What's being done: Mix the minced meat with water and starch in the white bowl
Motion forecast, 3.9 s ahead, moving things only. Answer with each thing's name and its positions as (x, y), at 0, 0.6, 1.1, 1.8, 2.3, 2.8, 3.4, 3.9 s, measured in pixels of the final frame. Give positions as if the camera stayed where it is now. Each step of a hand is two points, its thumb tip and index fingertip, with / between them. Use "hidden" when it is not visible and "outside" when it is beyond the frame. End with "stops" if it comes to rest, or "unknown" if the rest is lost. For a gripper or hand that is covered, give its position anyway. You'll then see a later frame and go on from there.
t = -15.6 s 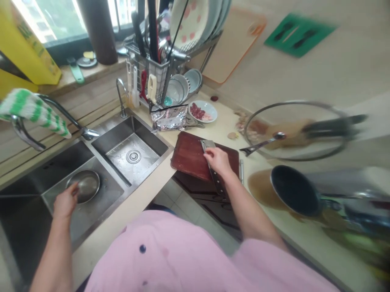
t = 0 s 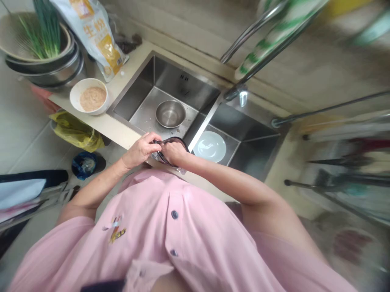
silver foil zip bag: (169, 160) (173, 154) (179, 150) (174, 155) (169, 156) (173, 156) (176, 157) (181, 152)
few small silver fish: hidden (180, 147) (215, 142) (214, 145) (214, 145) (214, 145) (214, 145) hidden
handful of small silver fish: hidden hidden hidden hidden hidden hidden (172, 149) (223, 140)
left hand: (157, 147)/(159, 152) (156, 146)/(157, 149) (161, 143)/(162, 147) (160, 147)/(162, 151) (161, 150)/(163, 154) (163, 148)/(164, 150) (162, 144)/(162, 148) (163, 142)/(163, 146)
right hand: (163, 156)/(162, 150) (184, 146)/(179, 151) (217, 144)/(218, 147) (176, 150)/(170, 152) (163, 152)/(158, 149) (165, 152)/(163, 152) (181, 151)/(174, 152) (221, 137)/(216, 137)

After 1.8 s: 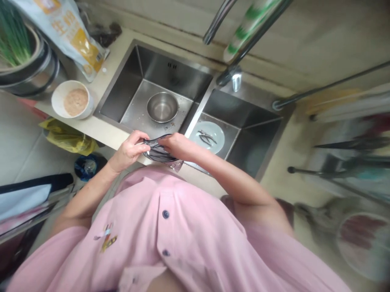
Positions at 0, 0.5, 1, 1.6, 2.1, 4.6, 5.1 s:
silver foil zip bag: (161, 154) (157, 156) (161, 155) (163, 156) (168, 151) (167, 160) (167, 154)
handful of small silver fish: hidden hidden hidden (162, 148) (211, 134) (207, 138) (207, 138)
left hand: (146, 147)/(150, 151) (147, 151)/(150, 154) (149, 148)/(151, 150) (147, 145)/(149, 148) (148, 142)/(149, 147) (155, 151)/(158, 156) (150, 142)/(154, 146)
right hand: (165, 148)/(160, 150) (154, 151)/(150, 148) (156, 150)/(155, 150) (170, 149)/(163, 150) (208, 131)/(206, 131) (161, 166)/(157, 159) (172, 151)/(166, 153)

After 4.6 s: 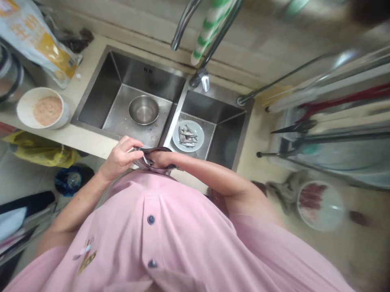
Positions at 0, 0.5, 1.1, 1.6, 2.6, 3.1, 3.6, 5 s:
silver foil zip bag: (152, 161) (152, 156) (157, 153) stops
handful of small silver fish: hidden (149, 151) (205, 116) (187, 132) stops
single small silver fish: hidden hidden hidden hidden (225, 124) (227, 130) (230, 138) hidden
left hand: (139, 153)/(143, 158) (134, 146)/(138, 149) (132, 148)/(136, 151) (132, 147)/(136, 150) (131, 147)/(135, 150) (132, 146)/(136, 149) (132, 147)/(136, 150) (143, 152)/(145, 156)
right hand: (149, 168)/(144, 162) (157, 152)/(151, 155) (200, 121)/(205, 117) (190, 132)/(189, 131) (229, 128)/(229, 127) unknown

